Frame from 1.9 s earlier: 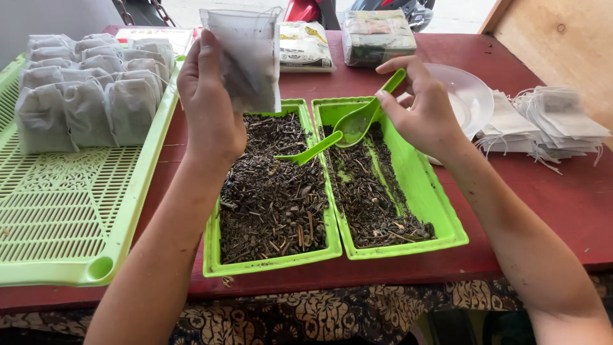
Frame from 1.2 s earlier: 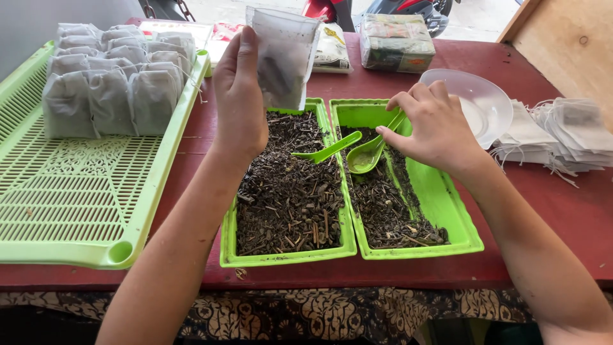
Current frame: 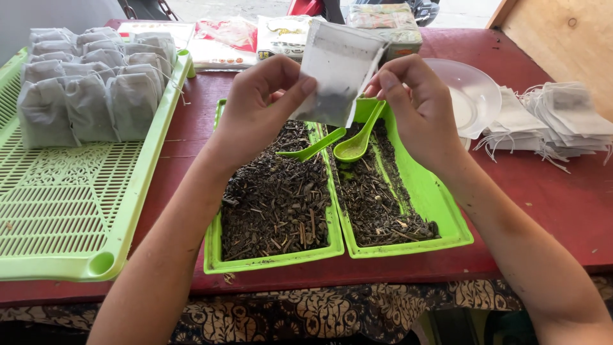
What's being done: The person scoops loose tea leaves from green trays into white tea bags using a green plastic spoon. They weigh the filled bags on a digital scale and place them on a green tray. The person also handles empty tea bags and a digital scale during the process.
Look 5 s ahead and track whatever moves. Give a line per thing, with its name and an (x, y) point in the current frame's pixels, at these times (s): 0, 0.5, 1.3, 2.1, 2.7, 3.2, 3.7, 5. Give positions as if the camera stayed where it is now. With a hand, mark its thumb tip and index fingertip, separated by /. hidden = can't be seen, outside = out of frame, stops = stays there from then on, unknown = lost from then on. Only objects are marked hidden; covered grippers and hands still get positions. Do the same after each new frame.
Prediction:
white drawstring tea bag: (337, 73) (337, 81) (309, 71) (277, 55) (228, 47) (235, 52) stops
green plastic spoon: (310, 150) (310, 150) (310, 150) (305, 147) (306, 133) (307, 131) (304, 136) (304, 138)
left hand: (314, 89)/(307, 94) (321, 106)/(326, 94) (285, 55)/(285, 74) (249, 31)/(249, 59) (185, 11)/(197, 45) (198, 21)/(208, 46) (201, 24)/(220, 27) (210, 30)/(220, 38)
right hand: (384, 75)/(378, 84) (365, 95)/(367, 97) (350, 113)/(347, 102) (323, 118)/(311, 132) (341, 99)/(324, 108) (335, 96)/(324, 106) (332, 101)/(319, 111) (336, 102)/(321, 113)

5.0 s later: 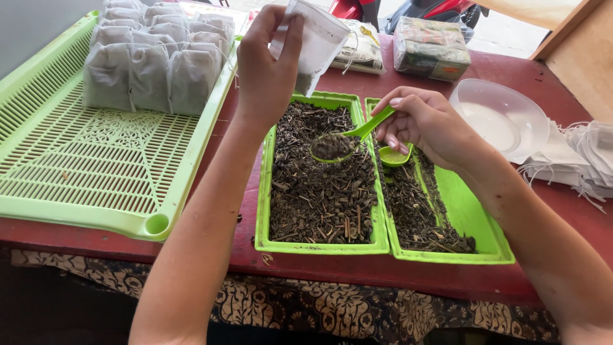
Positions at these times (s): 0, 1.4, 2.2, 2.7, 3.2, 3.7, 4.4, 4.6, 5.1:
white drawstring tea bag: (312, 46) (317, 48) (327, 78) (328, 91) (333, 92) (332, 97) (340, 111) (341, 111) (351, 108)
green plastic spoon: (353, 137) (354, 128) (374, 97) (389, 84) (391, 85) (387, 97) (376, 107) (377, 107) (392, 102)
left hand: (297, 19)/(301, 28) (303, 21)/(301, 35) (323, 68)/(313, 67) (326, 98)/(318, 85) (329, 102)/(316, 94) (336, 109)/(330, 93) (347, 129)/(351, 101) (346, 126)/(353, 99) (359, 122)/(363, 95)
right hand: (393, 107)/(376, 115) (396, 96)/(379, 107) (430, 70)/(410, 79) (456, 57)/(430, 68) (458, 55)/(432, 70) (449, 56)/(426, 73) (415, 74)/(400, 81) (416, 72)/(403, 78) (435, 59)/(420, 72)

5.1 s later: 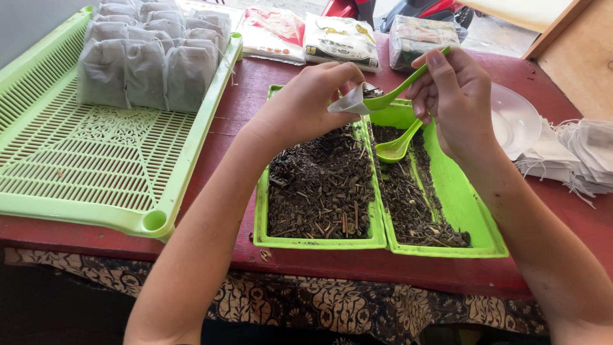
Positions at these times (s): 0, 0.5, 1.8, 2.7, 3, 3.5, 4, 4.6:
white drawstring tea bag: (349, 103) (352, 105) (344, 105) (326, 77) (320, 70) (310, 60) stops
green plastic spoon: (389, 98) (394, 90) (382, 79) (383, 99) (366, 97) (355, 101) (353, 116) (355, 137)
left hand: (357, 117)/(361, 91) (368, 130)/(363, 93) (344, 83)/(358, 82) (317, 45)/(325, 58) (305, 32)/(313, 50) (295, 30)/(307, 38) (294, 29)/(305, 40) (296, 33)/(307, 44)
right hand: (431, 55)/(417, 68) (430, 57)/(416, 66) (412, 86)/(407, 77) (428, 76)/(423, 72) (399, 89)/(394, 81) (385, 109)/(374, 97) (388, 114)/(373, 110) (385, 116)/(374, 121)

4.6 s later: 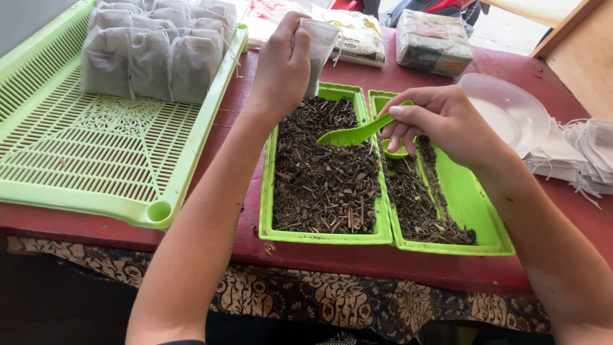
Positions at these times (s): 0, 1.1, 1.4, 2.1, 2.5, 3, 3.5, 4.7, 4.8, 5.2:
white drawstring tea bag: (317, 56) (318, 58) (320, 59) (350, 101) (347, 98) (345, 89) (339, 81) (371, 79) (386, 77) (393, 71)
green plastic spoon: (360, 133) (360, 131) (365, 126) (416, 70) (407, 64) (403, 50) (423, 47) (342, 134) stops
left hand: (303, 25)/(314, 36) (305, 25)/(316, 36) (312, 27)/(318, 43) (360, 72)/(378, 57) (356, 63)/(368, 52) (348, 49)/(358, 33) (338, 40)/(353, 29) (363, 26)/(402, 27) (375, 43)/(407, 22) (378, 73)/(379, 69)
right hand: (392, 113)/(380, 118) (399, 104)/(388, 108) (404, 97)/(395, 102) (466, 53)/(459, 57) (456, 50)/(445, 55) (447, 59)/(439, 52) (484, 47)/(467, 46) (399, 89)/(393, 91) (411, 80)/(408, 80) (420, 74)/(415, 75)

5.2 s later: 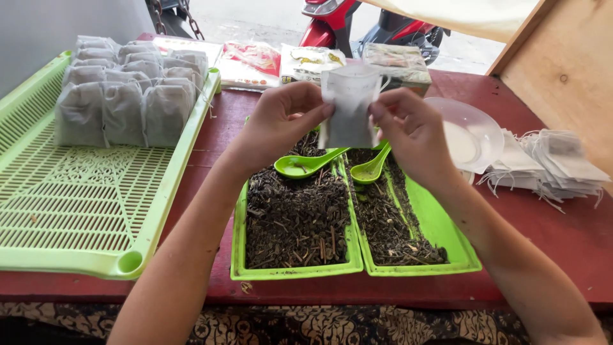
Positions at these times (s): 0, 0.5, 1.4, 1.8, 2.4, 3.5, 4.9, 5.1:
white drawstring tea bag: (349, 107) (357, 122) (354, 104) (360, 90) (357, 92) (353, 94) (360, 102) (364, 98)
left hand: (333, 111)/(335, 106) (338, 120)/(336, 113) (350, 141)/(343, 124) (342, 128)/(344, 130) (351, 133)/(348, 124) (347, 130)/(339, 132) (348, 141)/(339, 137) (347, 142)/(340, 135)
right hand: (373, 107)/(369, 108) (350, 129)/(351, 116) (349, 140)/(349, 135) (352, 134)/(356, 148) (351, 135)/(361, 150) (350, 135)/(362, 152) (362, 125)/(375, 126) (365, 119)/(372, 120)

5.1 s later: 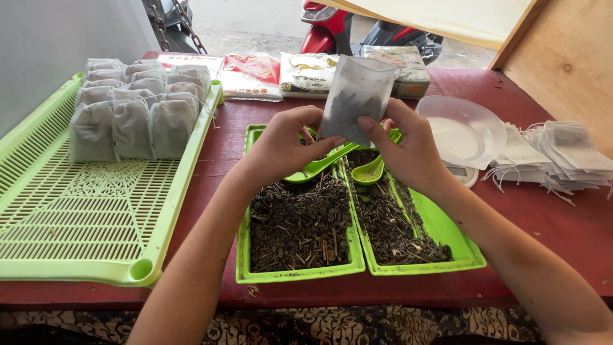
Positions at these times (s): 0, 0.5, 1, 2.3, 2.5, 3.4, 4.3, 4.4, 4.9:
white drawstring tea bag: (357, 101) (357, 102) (350, 91) (345, 127) (344, 133) (346, 145) (338, 153) (338, 152) (324, 146)
left hand: (343, 144)/(336, 137) (340, 144)/(335, 139) (344, 133)/(336, 128) (348, 130)/(338, 119) (349, 130)/(340, 121) (350, 141)/(344, 121) (347, 129)/(343, 126) (345, 128)/(340, 125) (336, 122)/(333, 118)
right hand: (360, 121)/(367, 121) (361, 121)/(362, 120) (353, 133)/(360, 145) (347, 139)/(361, 136) (355, 133)/(360, 128) (366, 123)/(369, 112) (367, 122)/(365, 120) (369, 120)/(368, 120) (382, 110)/(382, 117)

